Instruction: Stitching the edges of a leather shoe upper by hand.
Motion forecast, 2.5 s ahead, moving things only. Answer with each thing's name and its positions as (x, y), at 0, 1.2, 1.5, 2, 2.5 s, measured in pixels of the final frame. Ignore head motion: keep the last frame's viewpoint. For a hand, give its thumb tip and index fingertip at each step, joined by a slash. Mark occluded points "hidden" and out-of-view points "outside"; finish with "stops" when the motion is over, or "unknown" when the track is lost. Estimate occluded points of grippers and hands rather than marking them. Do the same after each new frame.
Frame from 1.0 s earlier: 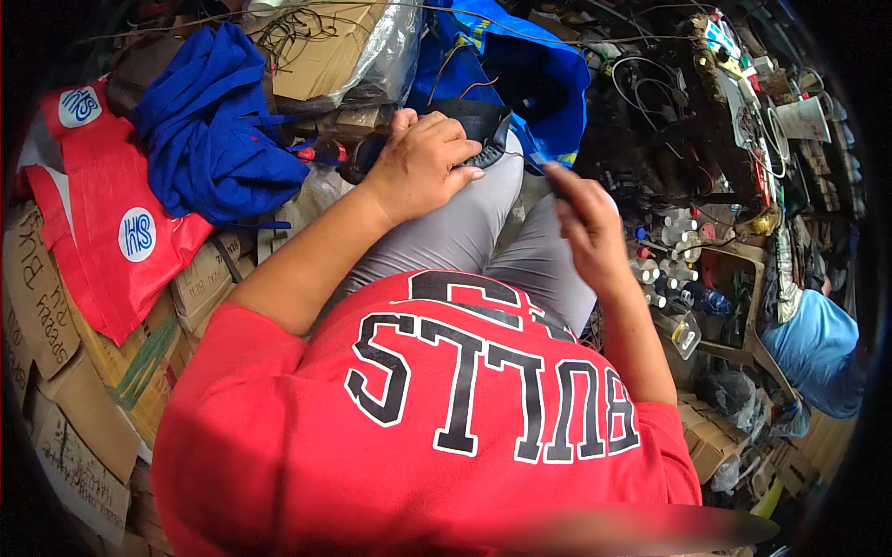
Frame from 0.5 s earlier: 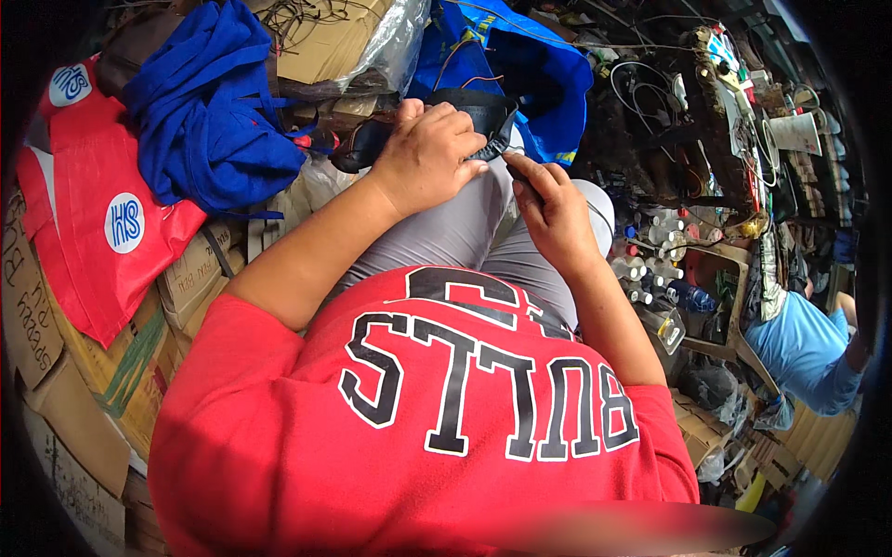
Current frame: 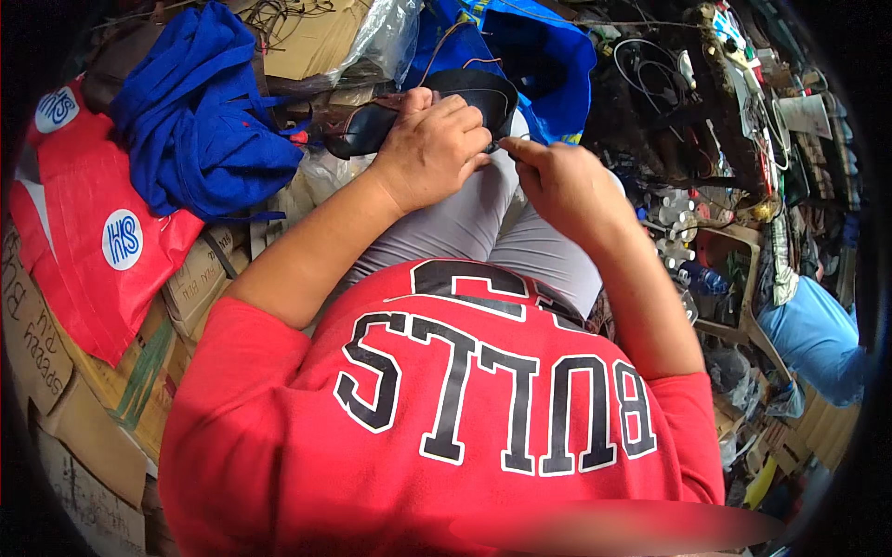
black leather shoe: (466, 95) (478, 101) (485, 100) stops
dark-handled stitching awl: (510, 150) (525, 160) (568, 169) (542, 166) (543, 162)
right hand: (529, 167)/(513, 153) (524, 174)/(515, 152) (562, 182)/(548, 164) (546, 179)/(537, 152) (547, 175)/(536, 155)

